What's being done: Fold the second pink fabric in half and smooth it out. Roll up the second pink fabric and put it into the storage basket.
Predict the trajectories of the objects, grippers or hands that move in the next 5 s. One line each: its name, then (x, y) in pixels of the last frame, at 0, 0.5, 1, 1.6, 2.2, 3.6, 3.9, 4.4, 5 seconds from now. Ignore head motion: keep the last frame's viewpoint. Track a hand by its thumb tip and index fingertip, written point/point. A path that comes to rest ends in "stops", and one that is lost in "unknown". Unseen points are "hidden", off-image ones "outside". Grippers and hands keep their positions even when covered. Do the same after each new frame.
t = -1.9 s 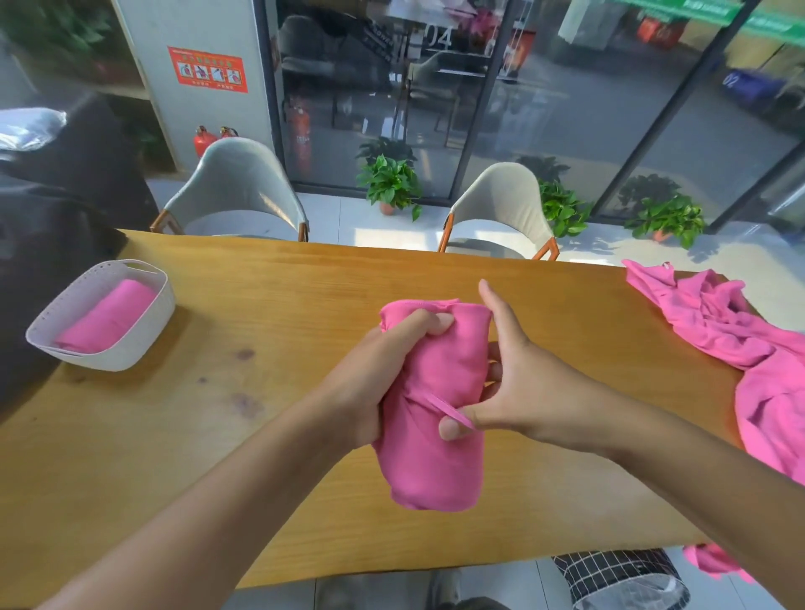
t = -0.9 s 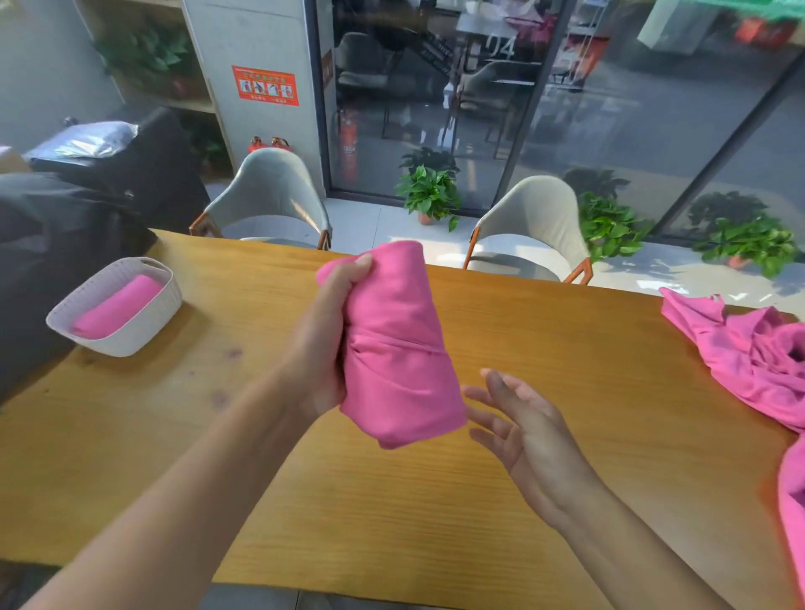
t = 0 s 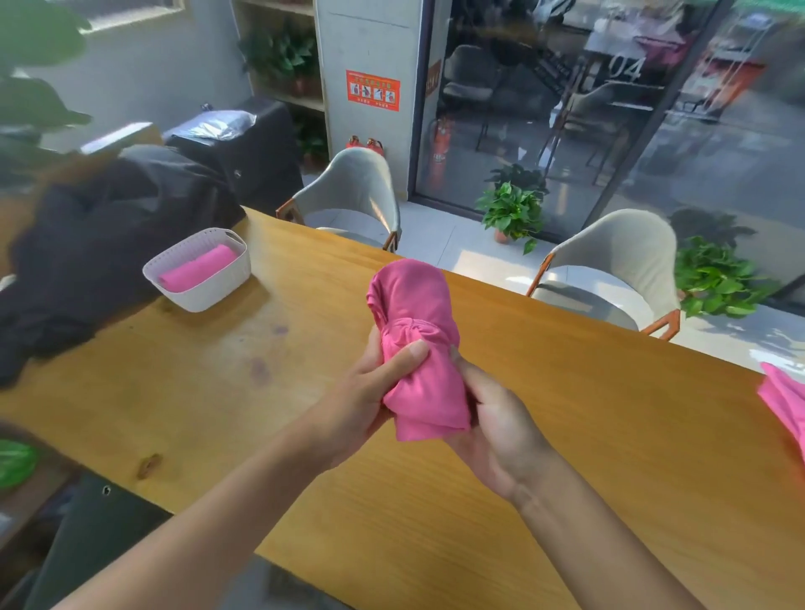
rolled pink fabric: (418, 350) (281, 308) (169, 258) (178, 245) (200, 251) (197, 256) (196, 261) (196, 261) hidden
left hand: (425, 344)/(423, 316) (266, 296)/(265, 295) (166, 244)/(158, 235) (174, 232)/(168, 231) (195, 250)/(181, 233) (200, 272)/(202, 268) (232, 286)/(237, 284) (346, 306)/(350, 311) (585, 393)/(592, 402)
right hand: (441, 343)/(412, 343) (251, 319)/(277, 294) (169, 281)/(181, 264) (199, 259)/(194, 252) (210, 270)/(201, 265) (244, 286)/(245, 275) (282, 306)/(285, 296) (393, 336)/(394, 329) (641, 426)/(637, 434)

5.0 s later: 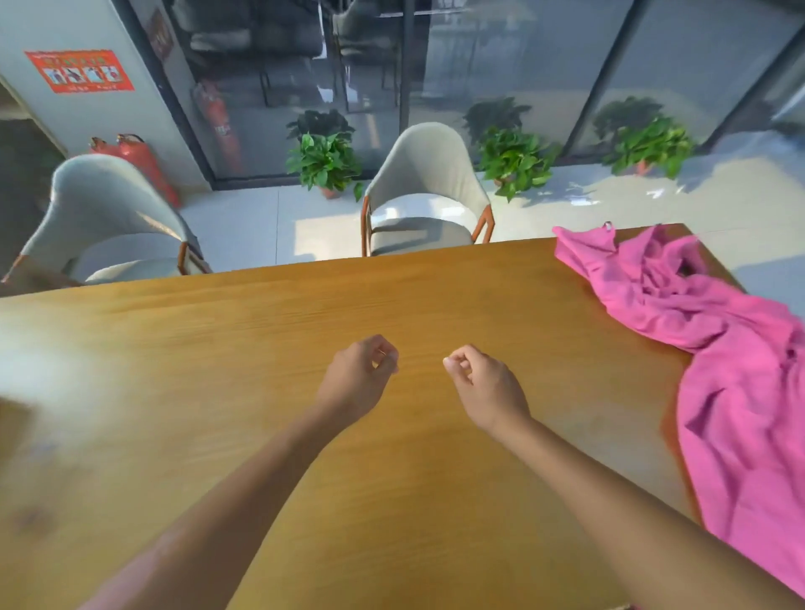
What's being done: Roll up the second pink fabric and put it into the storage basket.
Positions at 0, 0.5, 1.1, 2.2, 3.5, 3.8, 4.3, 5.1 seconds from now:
large pink fabric sheet: (742, 390) (742, 390) (764, 404) (770, 418) (676, 394) (604, 398) (488, 458) (465, 458)
left hand: (394, 357)/(404, 362) (569, 377)/(582, 387) (646, 381)/(656, 393) (712, 332)/(691, 350) (543, 300)/(547, 314) (522, 325)/(502, 354) (351, 357)/(350, 402) (403, 318)/(415, 330)
right hand: (456, 359)/(458, 366) (655, 403)/(670, 385) (781, 424)/outside (728, 351)/(719, 354) (597, 319)/(586, 308) (561, 319)/(588, 328) (460, 345)/(464, 309) (423, 355)/(400, 340)

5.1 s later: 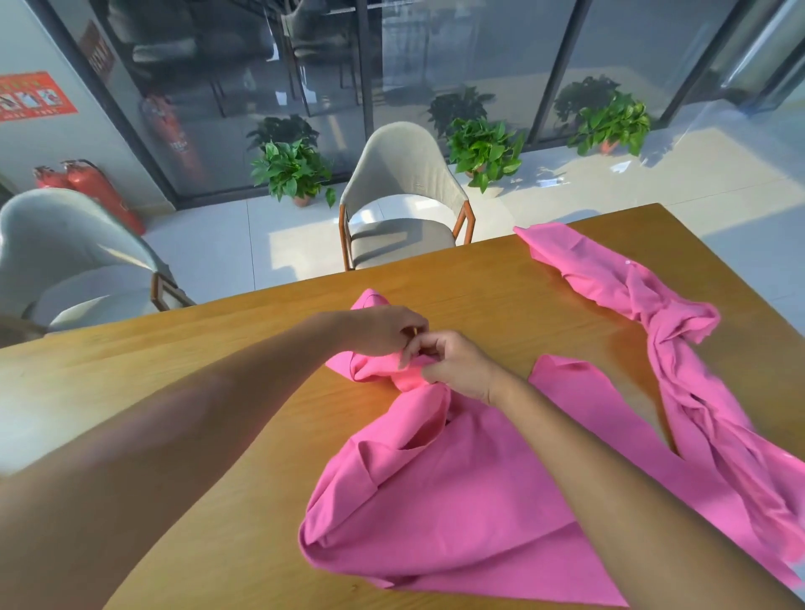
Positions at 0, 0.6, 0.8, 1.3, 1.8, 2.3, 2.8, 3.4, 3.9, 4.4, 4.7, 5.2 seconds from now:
large pink fabric sheet: (484, 478) (449, 503) (426, 508) (386, 499) outside outside outside outside outside outside outside (251, 458)
left hand: (403, 340)/(417, 352) (311, 314)/(319, 316) (259, 306)/(265, 313) (169, 269)/(155, 294) (140, 587)/(177, 597) outside outside outside outside outside outside (10, 320)/(14, 273)
right hand: (429, 378)/(404, 367) (348, 382)/(355, 367) (344, 383)/(357, 377) (410, 354)/(438, 387) (417, 579)/(415, 567) outside/(431, 603) outside outside (568, 534)/(543, 555) (524, 357)/(508, 361) (409, 317)/(415, 319) (309, 278)/(322, 241)

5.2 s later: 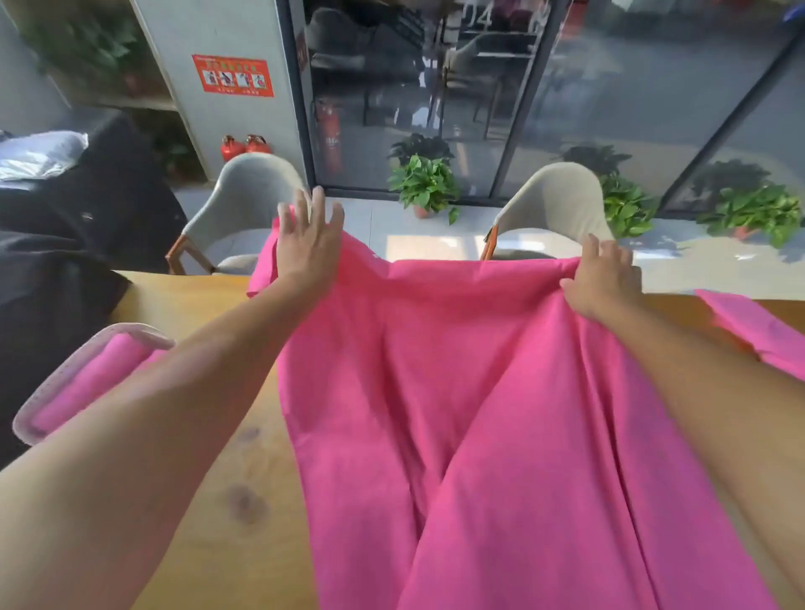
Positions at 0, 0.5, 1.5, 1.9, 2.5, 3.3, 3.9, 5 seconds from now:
large pink fabric sheet: (484, 440) (474, 503) (477, 471) (514, 461) (542, 429) (579, 448) (551, 431) (535, 446)
crumpled pink fabric: (761, 330) (761, 330) (761, 330) (761, 330) outside outside stops
left hand: (324, 258)/(336, 220) (393, 472)/(371, 428) (593, 460)/(572, 421) (604, 415)/(581, 395) (685, 411)/(670, 391) (733, 321)/(732, 314) (648, 352)/(625, 320) outside/(736, 590)
right hand: (563, 288)/(584, 258) (521, 468)/(545, 441) (751, 395)/(749, 389) (702, 388)/(696, 380) (799, 360)/outside (757, 341)/(753, 349) (715, 330)/(722, 314) outside

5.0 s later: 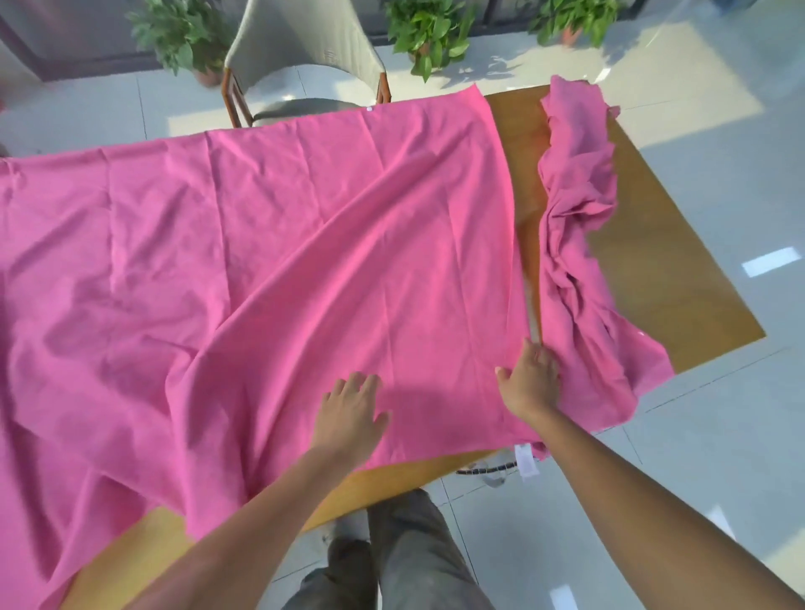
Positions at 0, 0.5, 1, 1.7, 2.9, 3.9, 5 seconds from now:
large pink fabric sheet: (245, 314) (252, 318) (272, 341) (303, 367) (31, 459) (50, 397) outside
left hand: (387, 415)/(381, 385) (386, 466)/(400, 457) (436, 480)/(419, 446) (231, 547)/(234, 549) outside outside outside
right hand: (505, 372)/(531, 347) (557, 393)/(557, 381) (556, 404)/(556, 368) (379, 455)/(368, 422) outside outside outside

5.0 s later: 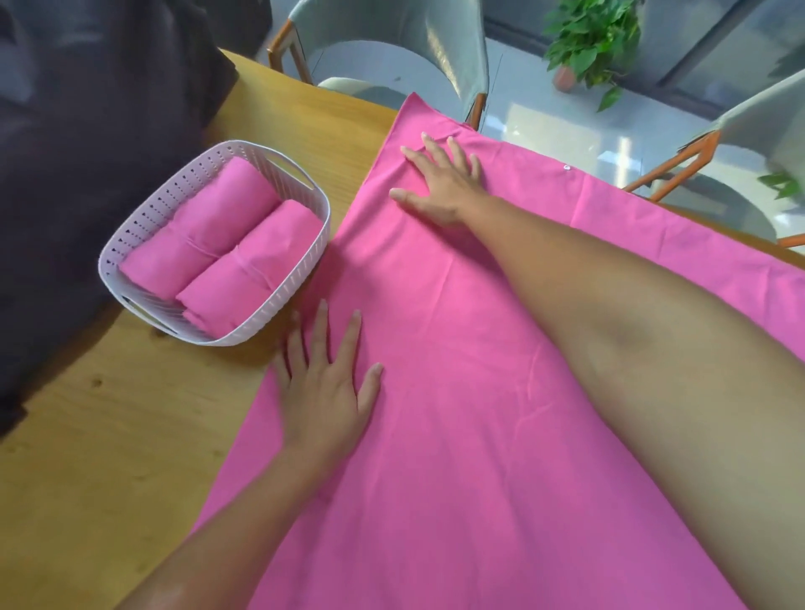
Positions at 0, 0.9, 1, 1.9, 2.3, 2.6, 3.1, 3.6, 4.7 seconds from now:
large pink fabric sheet: (566, 415) (618, 424) (618, 424) (764, 456) (767, 446) (793, 457) outside outside outside
left hand: (372, 365)/(348, 315) (556, 466)/(553, 413) (619, 487)/(617, 429) outside outside outside outside outside outside
right hand: (394, 193)/(408, 151) (763, 470)/(788, 432) outside outside outside outside outside outside outside

